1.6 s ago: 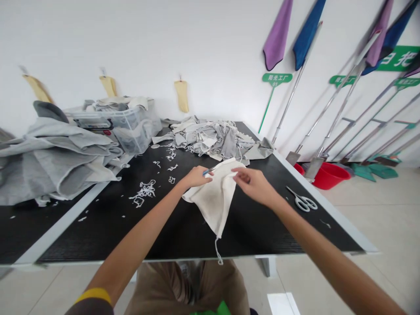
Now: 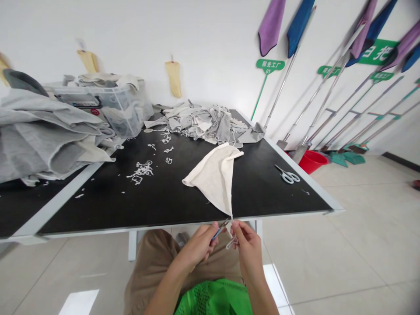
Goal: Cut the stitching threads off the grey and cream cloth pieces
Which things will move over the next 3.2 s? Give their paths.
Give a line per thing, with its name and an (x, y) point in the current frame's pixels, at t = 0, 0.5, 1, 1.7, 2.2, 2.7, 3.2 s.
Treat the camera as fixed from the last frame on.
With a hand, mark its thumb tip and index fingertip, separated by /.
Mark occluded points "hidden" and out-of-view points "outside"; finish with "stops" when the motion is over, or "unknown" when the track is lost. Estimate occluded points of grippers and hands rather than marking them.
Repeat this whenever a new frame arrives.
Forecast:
blue thread snips: (219, 231) (225, 225) (230, 219) (232, 221) (228, 222) (228, 222) (220, 226)
left hand: (218, 221)/(221, 234) (226, 219)/(225, 234) (231, 216)/(227, 230) (232, 217)/(225, 234) (228, 220)/(228, 235) (228, 221)/(225, 237) (223, 222)/(224, 235)

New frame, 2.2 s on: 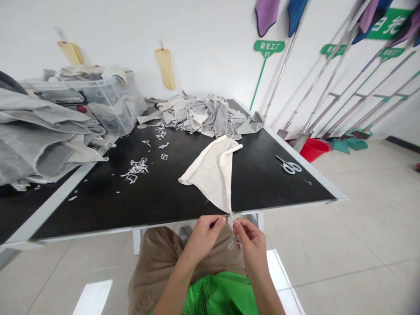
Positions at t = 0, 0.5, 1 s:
blue thread snips: (227, 218) (227, 218) (219, 222)

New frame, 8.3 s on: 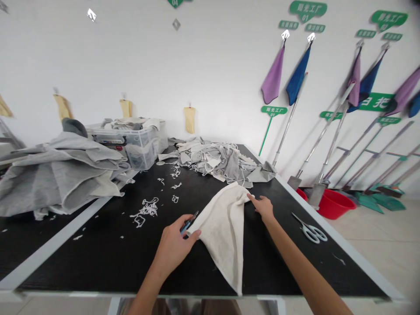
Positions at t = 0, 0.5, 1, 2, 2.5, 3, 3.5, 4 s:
cream cloth piece: (223, 227) (228, 229) (228, 229) (228, 232) (225, 233) (226, 233) (229, 234) (231, 235)
blue thread snips: (189, 224) (206, 218) (203, 218) (203, 219) (202, 219) (203, 219) (207, 213) (256, 193)
short white stitching thread: hidden hidden hidden (263, 204) (258, 207) (267, 196) (269, 194) (270, 192)
left hand: (198, 229)/(196, 218) (207, 221)/(206, 222) (204, 219)/(204, 222) (204, 220)/(204, 222) (204, 219)/(203, 222) (204, 220)/(203, 222) (212, 211)/(206, 201) (263, 193)/(259, 193)

